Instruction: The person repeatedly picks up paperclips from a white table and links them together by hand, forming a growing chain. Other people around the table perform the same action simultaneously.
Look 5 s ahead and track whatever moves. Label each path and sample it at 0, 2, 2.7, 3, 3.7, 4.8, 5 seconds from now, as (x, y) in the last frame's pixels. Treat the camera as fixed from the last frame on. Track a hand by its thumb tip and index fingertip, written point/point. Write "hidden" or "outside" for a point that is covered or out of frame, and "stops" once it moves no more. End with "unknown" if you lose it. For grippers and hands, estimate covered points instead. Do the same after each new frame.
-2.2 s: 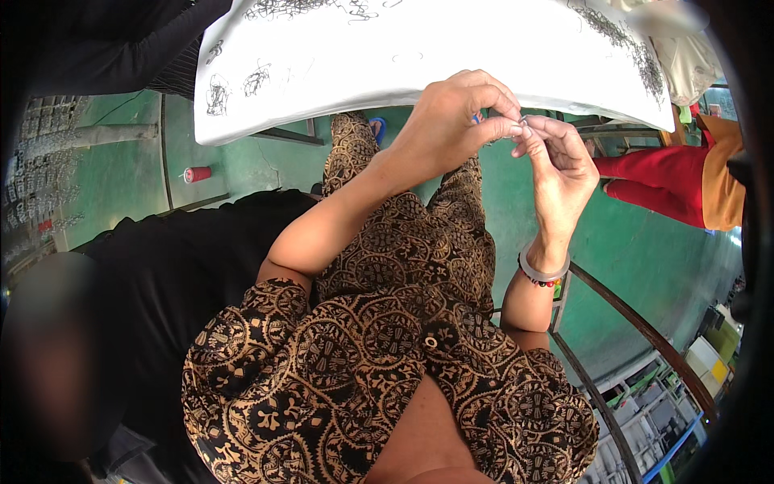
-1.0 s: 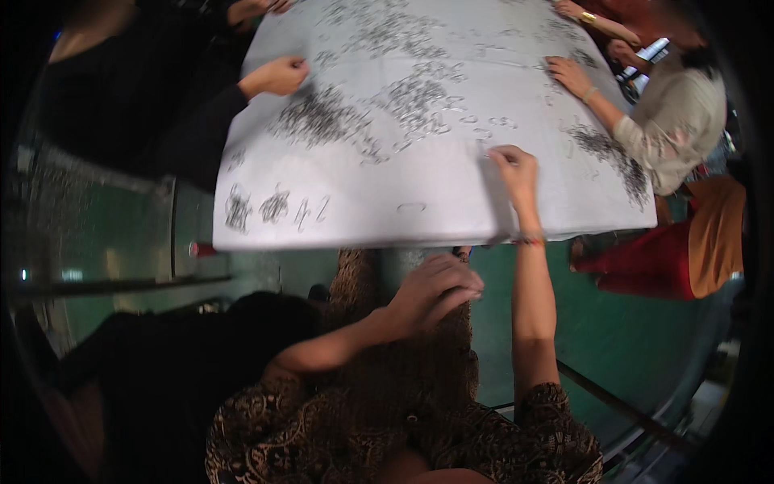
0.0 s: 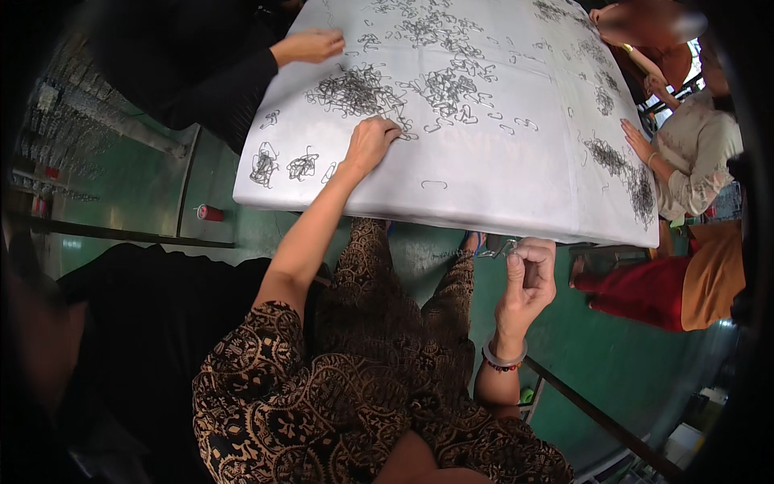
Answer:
long chain of metal clips: (493, 252) (258, 242) (198, 213) (209, 215) (160, 208) hidden hidden
right hand: (511, 250)/(514, 255) (597, 261)/(590, 241) (588, 257)/(579, 240) (585, 254)/(573, 242) (524, 137)/(526, 133) (547, 276)/(552, 267) (537, 269)/(538, 265)

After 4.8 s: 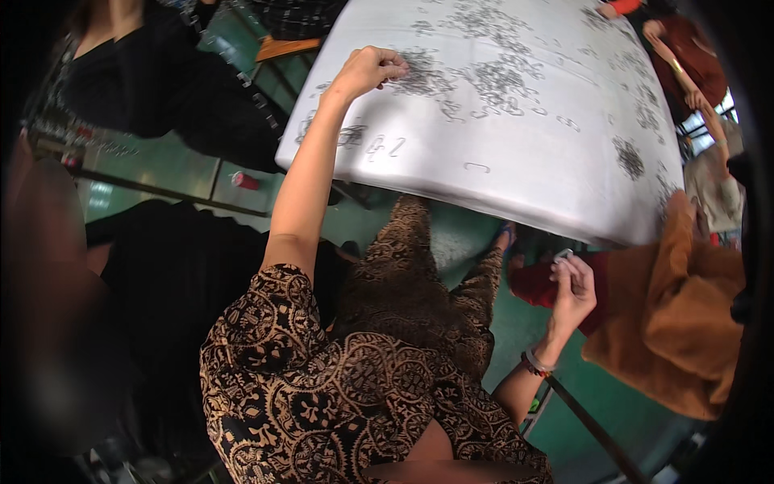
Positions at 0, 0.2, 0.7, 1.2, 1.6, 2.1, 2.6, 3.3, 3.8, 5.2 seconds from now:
chain of metal clips: (562, 255) (553, 250) (554, 255) (538, 246) (527, 188) (509, 195) (515, 202) (523, 191) (526, 184) (524, 220)
metal clip: hidden hidden hidden (449, 113) (442, 111) (513, 185) hidden hidden hidden hidden
metal clip: hidden hidden hidden hidden hidden hidden (522, 115) (529, 189) hidden hidden
metal clip: hidden hidden hidden hidden hidden hidden hidden hidden (445, 99) (527, 212)
left hand: (404, 69)/(399, 71) (342, 106)/(340, 108) (344, 129)/(339, 124) (444, 112)/(443, 111) (439, 111)/(435, 109) (509, 184)/(507, 180) (505, 198)/(502, 195) (513, 190)/(515, 184) (442, 101)/(434, 115) (519, 222)/(521, 208)
right hand: (562, 265)/(567, 257) (553, 256)/(554, 252) (554, 260)/(563, 258) (538, 250)/(550, 242) (522, 199)/(534, 184) (506, 204)/(517, 189) (522, 117)/(525, 108) (527, 195)/(530, 194) (525, 189)/(531, 189) (517, 228)/(524, 228)

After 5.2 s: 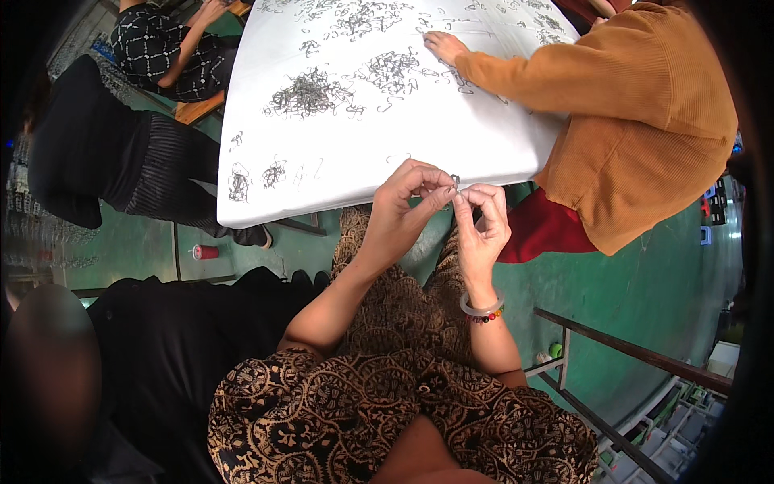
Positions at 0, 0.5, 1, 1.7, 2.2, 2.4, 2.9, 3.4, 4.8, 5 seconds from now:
chain of metal clips: (456, 189) (457, 188) (445, 189) (469, 182) (466, 185) (469, 195) (470, 207) (480, 215) (462, 198) (472, 193)
metal clip: hidden (378, 100) (378, 99) (429, 163) hidden hidden hidden hidden hidden hidden
metal clip: hidden hidden hidden hidden hidden (356, 110) (348, 113) (479, 207) hidden hidden
metal clip: hidden hidden hidden (411, 107) (411, 107) (411, 107) (411, 107) hidden (475, 159) (471, 183)
left hand: (450, 193)/(447, 179) (449, 185)/(448, 179) (435, 191)/(434, 185) (458, 185)/(460, 181) (421, 151)/(422, 138) (353, 109)/(354, 107) (344, 110)/(344, 110) (471, 216)/(472, 210) (456, 199)/(454, 196) (461, 192)/(462, 187)
right hand: (455, 199)/(461, 196) (453, 200)/(460, 197) (402, 117)/(395, 109) (480, 170)/(470, 151) (488, 174)/(489, 168) (491, 186)/(489, 178) (493, 199)/(495, 191) (481, 214)/(481, 202) (488, 155)/(483, 153) (482, 182)/(486, 162)

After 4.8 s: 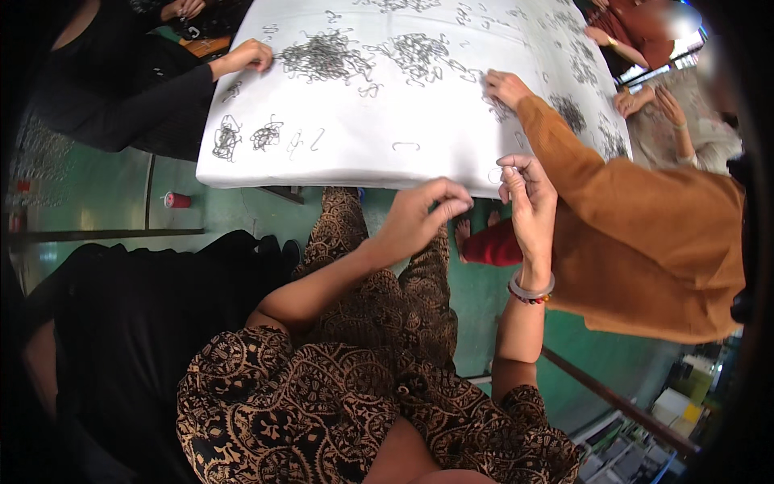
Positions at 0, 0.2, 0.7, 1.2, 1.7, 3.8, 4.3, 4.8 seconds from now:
chain of metal clips: (469, 208) (482, 206) (469, 208) (469, 218) (480, 212) (465, 211) (451, 213) (459, 234)
metal clip: (496, 174) (490, 200) hidden hidden hidden hidden hidden hidden
metal clip: hidden hidden hidden (365, 78) (486, 202) hidden hidden hidden
left hand: (463, 208)/(461, 204) (470, 203)/(471, 196) (420, 136)/(420, 122) (363, 82)/(361, 80) (480, 207)/(482, 201) (460, 212)/(464, 190) (347, 69)/(345, 69) (353, 83)/(353, 84)
right hand: (506, 171)/(501, 167) (497, 200)/(506, 180) (504, 199)/(505, 197) (494, 209)/(495, 200) (489, 209)/(491, 200) (496, 208)/(498, 204) (480, 215)/(481, 209) (481, 236)/(484, 230)

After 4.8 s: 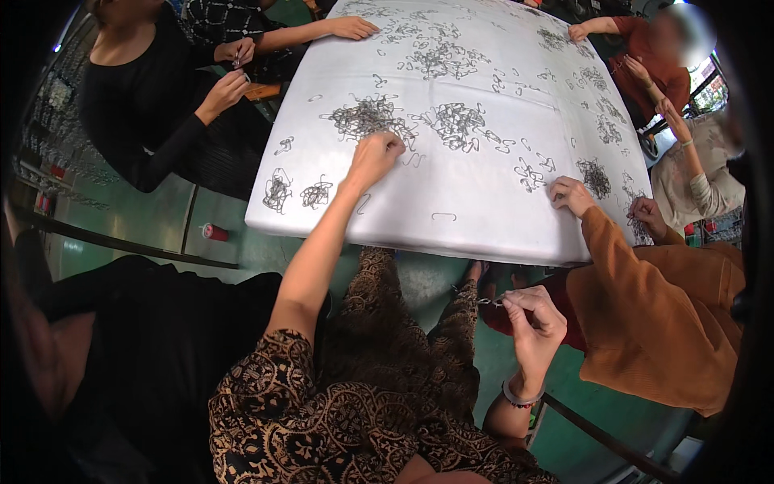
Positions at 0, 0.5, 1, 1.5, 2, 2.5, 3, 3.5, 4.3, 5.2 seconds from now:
chain of metal clips: (486, 301) (502, 298) (501, 291) (505, 291) (510, 291) (515, 291) (491, 287) (477, 294) (515, 279) (502, 275)
metal clip: (402, 146) (504, 290) hidden hidden hidden hidden hidden hidden hidden hidden
metal clip: hidden hidden hidden (479, 149) (507, 181) (521, 284) hidden hidden hidden hidden
metal clip: hidden hidden hidden hidden hidden hidden hidden (429, 153) (518, 270) hidden
metal clip: hidden hidden hidden hidden (469, 165) (469, 165) (469, 165) (469, 165) (469, 165) (524, 221)
left hand: (398, 151)/(398, 151) (490, 302)/(493, 297) (489, 289)/(492, 283) (484, 300)/(488, 296) (490, 296)/(494, 294) (506, 288)/(508, 280) (438, 184)/(436, 177) (428, 159)/(427, 157) (503, 274)/(507, 268) (495, 275)/(496, 268)
right hand: (506, 303)/(509, 298) (505, 291)/(507, 286) (512, 284)/(514, 272) (478, 151)/(482, 142) (509, 187)/(511, 185) (527, 287)/(531, 283) (521, 289)/(522, 280) (511, 289)/(513, 281) (527, 271)/(535, 255) (522, 228)/(522, 223)

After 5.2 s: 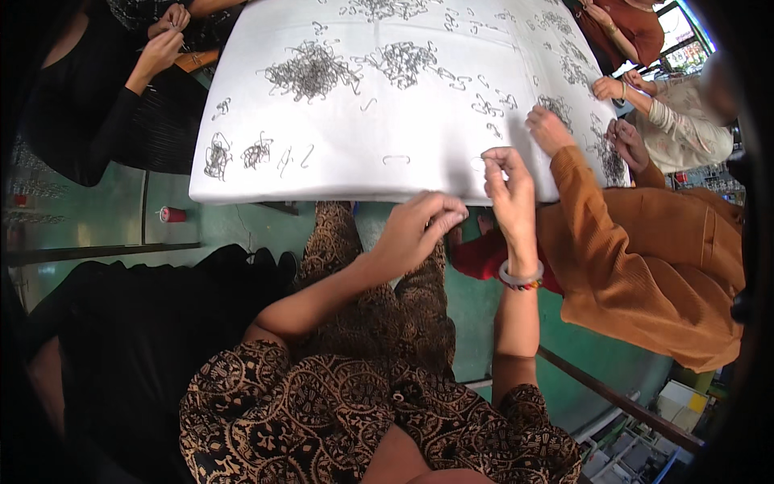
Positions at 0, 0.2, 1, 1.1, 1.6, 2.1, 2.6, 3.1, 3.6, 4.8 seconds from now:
chain of metal clips: (466, 218) (486, 216) (451, 231) (461, 233) (469, 291) (444, 307) (478, 277) (482, 226) hidden (460, 223)
metal clip: (486, 159) (480, 210) hidden hidden hidden hidden hidden hidden hidden hidden
metal clip: (369, 105) (369, 105) (378, 103) (379, 105) (380, 115) (405, 157) (494, 258) hidden hidden hidden
metal clip: hidden hidden hidden hidden hidden hidden hidden hidden (476, 108) (484, 220)
left hand: (458, 218)/(458, 210) (464, 213)/(464, 205) (377, 107)/(368, 107) (366, 105)/(359, 103) (372, 99)/(370, 99) (394, 138)/(395, 139) (467, 280)/(468, 268) (474, 237)/(477, 228) (467, 235)/(472, 226) (442, 190)/(445, 154)
right hand: (485, 166)/(484, 161) (497, 213)/(490, 205) (478, 243)/(480, 229) (473, 278)/(468, 261) (437, 402)/(424, 366) (468, 364)/(462, 348) (491, 274)/(489, 263) (480, 238)/(495, 217) (480, 121)/(478, 113) (494, 220)/(495, 213)

